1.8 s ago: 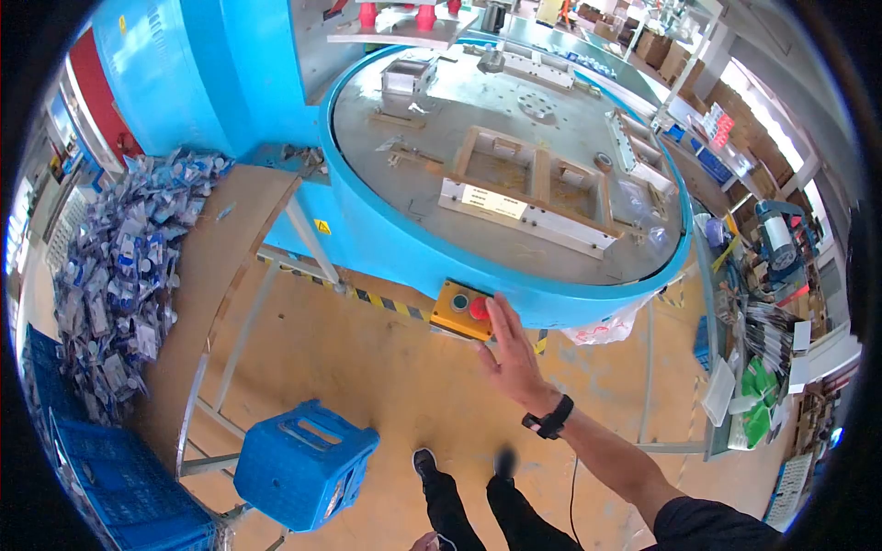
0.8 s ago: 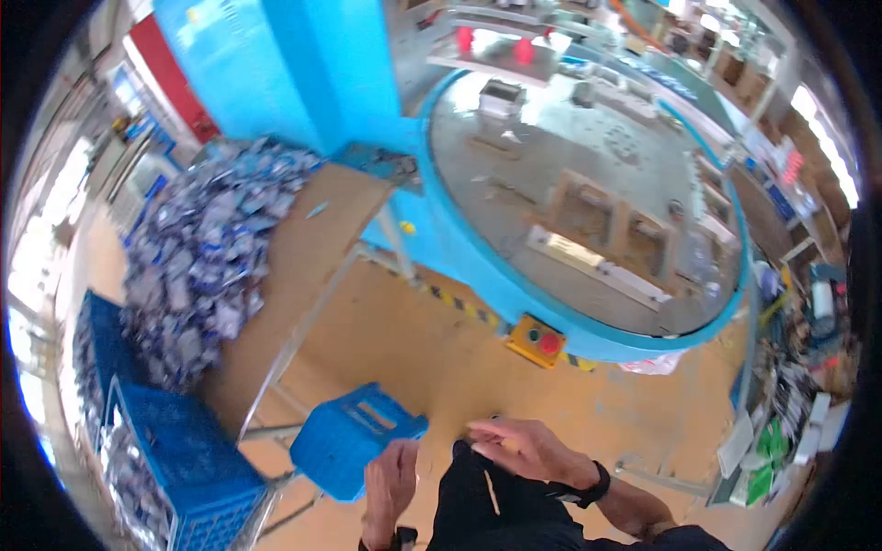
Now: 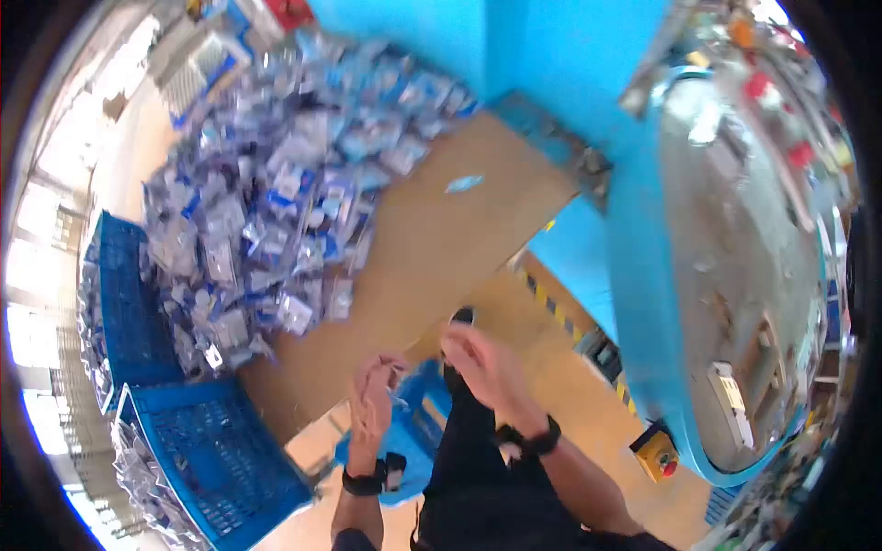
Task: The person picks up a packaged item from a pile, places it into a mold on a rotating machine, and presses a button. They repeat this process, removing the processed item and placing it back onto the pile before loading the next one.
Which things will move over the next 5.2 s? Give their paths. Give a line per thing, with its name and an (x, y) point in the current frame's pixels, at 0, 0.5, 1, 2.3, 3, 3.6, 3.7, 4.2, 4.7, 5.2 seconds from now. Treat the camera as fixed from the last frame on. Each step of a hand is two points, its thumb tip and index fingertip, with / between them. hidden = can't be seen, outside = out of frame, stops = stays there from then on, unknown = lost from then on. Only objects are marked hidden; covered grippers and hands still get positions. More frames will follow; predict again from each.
clear blister pack with blue and white card: (338, 298) (381, 230) (597, 317) (707, 169) (733, 139) stops
left hand: (381, 367)/(401, 376) (348, 297)/(356, 287) (530, 321)/(531, 319) (639, 182)/(640, 202) (600, 253)/(599, 266) (615, 270)/(610, 283) (614, 271)/(608, 283) (611, 277)/(607, 291) (577, 453)/(564, 454) (567, 463)/(562, 451)
right hand: (447, 349)/(447, 339) (392, 249)/(402, 249) (598, 323)/(622, 289) (724, 193)/(720, 197) (742, 154)/(746, 160) (738, 154)/(743, 167) (738, 164)/(740, 170) (745, 169)/(749, 180) (619, 457)/(645, 445) (633, 464)/(668, 463)

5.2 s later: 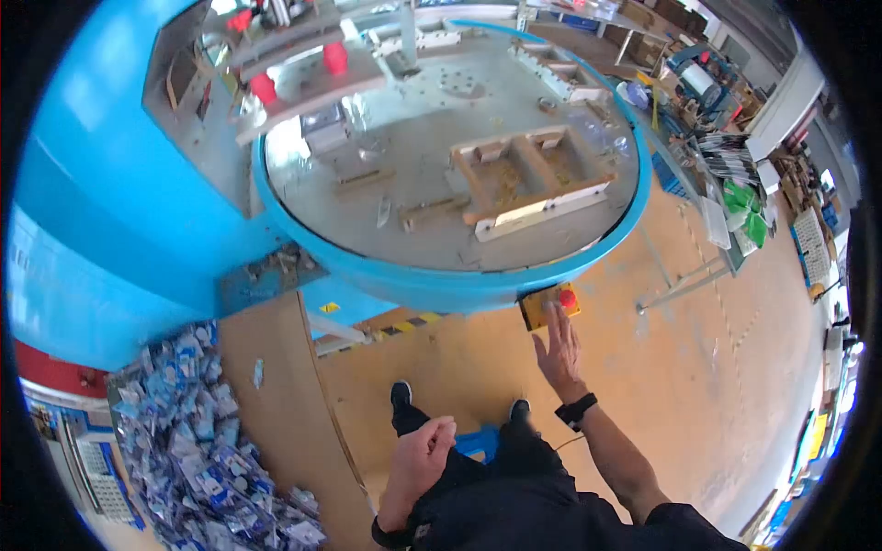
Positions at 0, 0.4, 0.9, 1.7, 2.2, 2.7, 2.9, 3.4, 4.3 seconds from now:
left hand: (452, 430)/(451, 424) (466, 448)/(466, 443) (475, 453)/(471, 447) (481, 438)/(465, 425) (475, 482)/(468, 473) (480, 462)/(477, 455) (485, 457)/(482, 449) (498, 477)/(494, 473) (525, 503)/(522, 497)
right hand: (539, 338)/(553, 305) (537, 333)/(547, 304) (538, 334)/(547, 305) (588, 378)/(592, 361) (578, 343)/(590, 303) (571, 341)/(582, 300) (571, 339)/(580, 298) (568, 335)/(575, 299) (562, 327)/(567, 302)

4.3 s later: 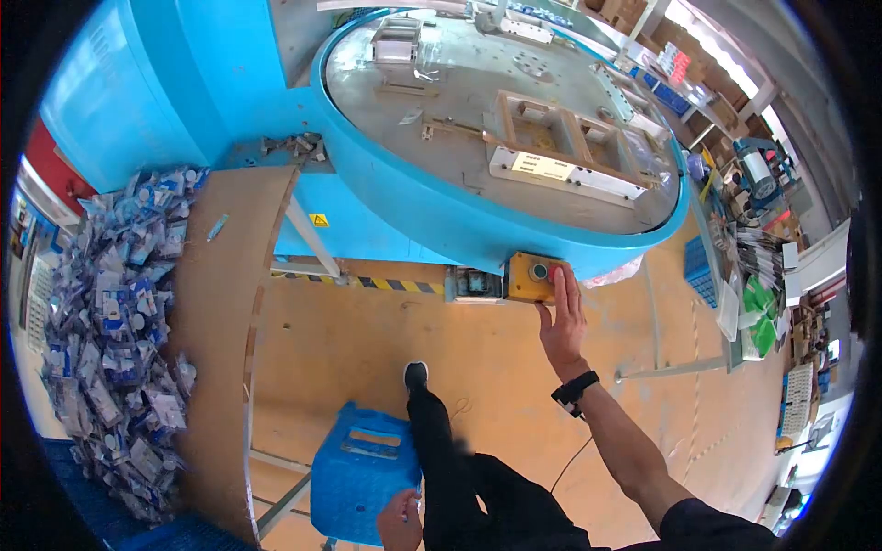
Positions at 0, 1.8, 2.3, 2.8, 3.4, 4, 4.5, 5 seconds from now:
clear blister pack with blue and white card: hidden hidden hidden (379, 14) (314, 24) (244, 95) (244, 162) (266, 165)

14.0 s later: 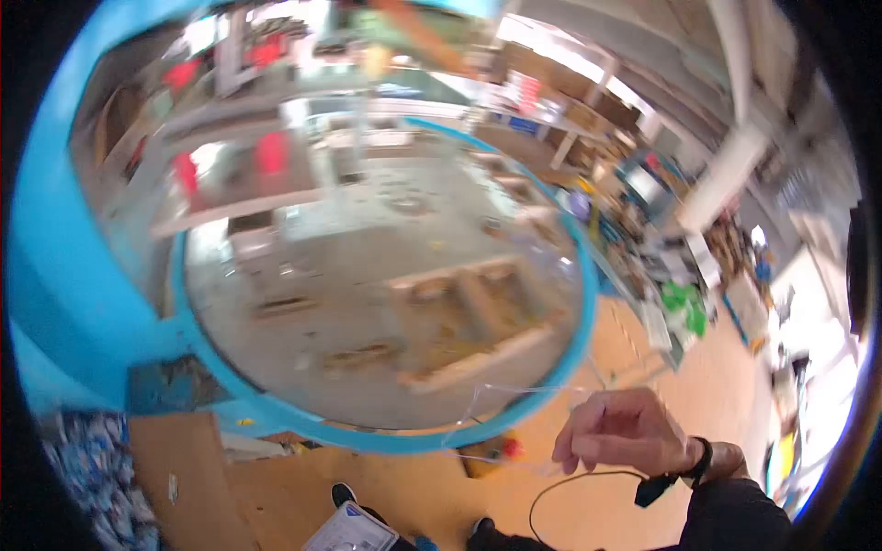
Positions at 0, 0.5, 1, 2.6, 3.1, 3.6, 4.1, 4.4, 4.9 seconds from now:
clear blister pack with blue and white card: hidden (672, 414) (639, 301) hidden hidden hidden hidden hidden hidden
clear plastic edge trim: hidden (705, 401) hidden hidden hidden hidden (680, 318) (676, 324) (653, 306)

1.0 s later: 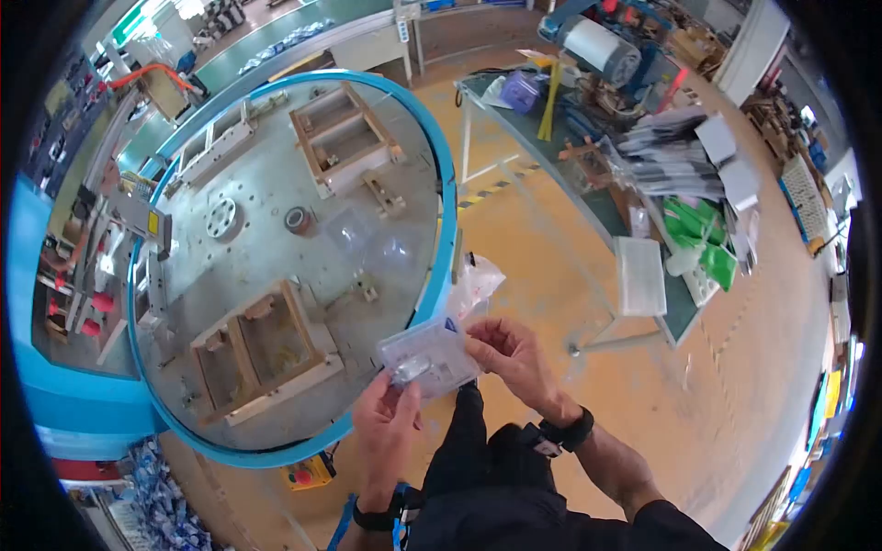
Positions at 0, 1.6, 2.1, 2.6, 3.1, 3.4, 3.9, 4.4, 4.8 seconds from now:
clear plastic edge trim: hidden hidden hidden hidden (528, 408) (551, 392) (475, 363) (398, 329) (344, 302)

